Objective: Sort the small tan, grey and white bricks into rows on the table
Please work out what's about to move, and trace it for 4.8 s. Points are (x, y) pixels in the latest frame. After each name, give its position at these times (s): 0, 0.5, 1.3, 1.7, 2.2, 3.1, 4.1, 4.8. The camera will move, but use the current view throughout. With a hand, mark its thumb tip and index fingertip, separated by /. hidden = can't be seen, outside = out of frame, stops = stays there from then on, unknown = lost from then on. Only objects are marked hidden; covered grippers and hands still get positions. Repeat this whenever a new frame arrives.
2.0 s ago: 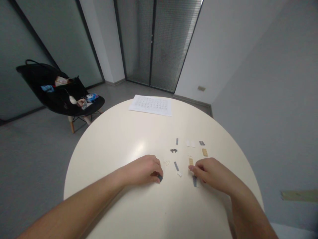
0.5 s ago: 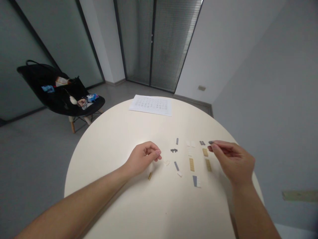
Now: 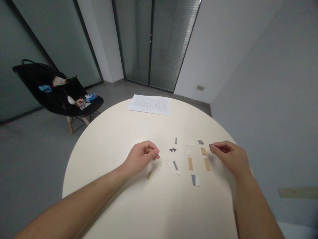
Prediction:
thin tan brick: (149, 175) (149, 175) (149, 175) (149, 175) (149, 175) hidden (159, 163) (163, 163)
left hand: (160, 150)/(158, 152) (160, 151)/(158, 154) (160, 151)/(158, 153) (160, 150)/(158, 153) (160, 150)/(158, 153) (151, 175)/(149, 176) (161, 159)/(158, 158) (166, 162)/(155, 157)
right hand: (210, 146)/(212, 146) (212, 147)/(212, 143) (212, 149)/(212, 149) (211, 150)/(210, 146) (212, 151)/(210, 147) (212, 148)/(212, 146) (182, 157)/(179, 152) (166, 167)/(162, 160)

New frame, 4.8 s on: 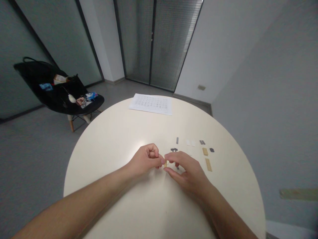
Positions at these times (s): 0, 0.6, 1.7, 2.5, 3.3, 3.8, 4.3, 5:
thin tan brick: (165, 164) (191, 147) hidden hidden (216, 160) stops
thin grey brick: (177, 165) (177, 165) (177, 165) (177, 165) hidden hidden (166, 158) (168, 160)
left hand: (167, 162)/(156, 157) (166, 157)/(157, 156) (165, 156)/(157, 157) (165, 157)/(157, 157) (165, 156)/(157, 157) (166, 158)/(158, 157) (169, 162)/(165, 160) (169, 160)/(164, 159)
right hand: (168, 168)/(164, 160) (193, 151)/(194, 148) unknown

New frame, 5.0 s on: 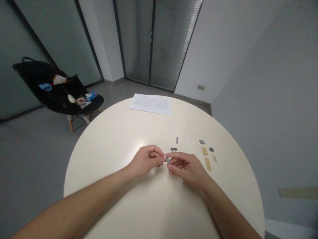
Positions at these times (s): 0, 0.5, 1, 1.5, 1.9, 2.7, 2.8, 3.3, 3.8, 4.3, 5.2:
thin grey brick: (168, 160) (209, 145) (220, 159) (221, 162) (221, 161) (223, 160) (222, 159) (223, 157) (223, 157) (223, 157) hidden
thin white brick: (180, 173) (180, 173) (180, 173) (180, 173) (180, 173) (180, 173) (180, 173) (180, 173) (180, 173) (188, 165) (200, 152)
left hand: (169, 159)/(164, 158) (166, 155)/(161, 155) stops
right hand: (168, 167)/(164, 157) (206, 148)/(209, 141) (221, 158)/(220, 156) (219, 160)/(219, 160) (219, 159)/(218, 158) (222, 157)/(222, 157) (222, 157)/(221, 157) (223, 155)/(222, 155) (215, 150)/(214, 151) (181, 175)/(179, 179) (201, 152)/(198, 149)

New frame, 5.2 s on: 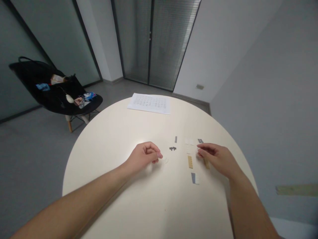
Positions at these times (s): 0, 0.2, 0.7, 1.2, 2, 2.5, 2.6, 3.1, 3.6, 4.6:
thin white brick: (198, 150) (200, 148) (202, 147) (199, 151) (194, 150) (194, 149) (194, 149) hidden hidden (201, 156)
left hand: (162, 155)/(159, 154) (161, 155)/(159, 153) (161, 155)/(159, 153) (162, 155)/(159, 153) (161, 155)/(158, 153) (160, 154)/(158, 153) (160, 154)/(158, 153) (158, 151)/(156, 150) (148, 147)/(149, 129) (137, 203)/(144, 172)
right hand: (199, 150)/(197, 147) (201, 150)/(200, 148) (204, 149)/(204, 148) (201, 150)/(200, 150) (195, 150)/(193, 149) (195, 149)/(193, 148) (195, 150)/(193, 148) (197, 147)/(196, 145) (204, 147)/(211, 130) (167, 228)/(168, 186)

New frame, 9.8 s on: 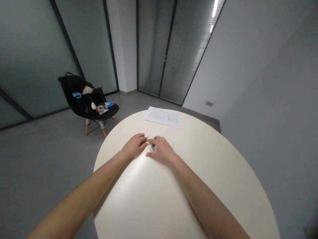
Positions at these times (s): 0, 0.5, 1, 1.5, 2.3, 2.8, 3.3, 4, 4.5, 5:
left hand: (147, 144)/(149, 141) (146, 159)/(150, 147) (146, 153)/(146, 132) (143, 133)/(142, 125) (148, 145)/(147, 134) (148, 144)/(148, 133) (162, 201)/(165, 175) unknown
right hand: (148, 151)/(149, 139) (143, 132)/(143, 132) (148, 135)/(148, 128) (142, 140)/(146, 128) (146, 159)/(143, 151) (148, 156)/(149, 141) (200, 200)/(201, 180) (193, 206)/(192, 184) unknown

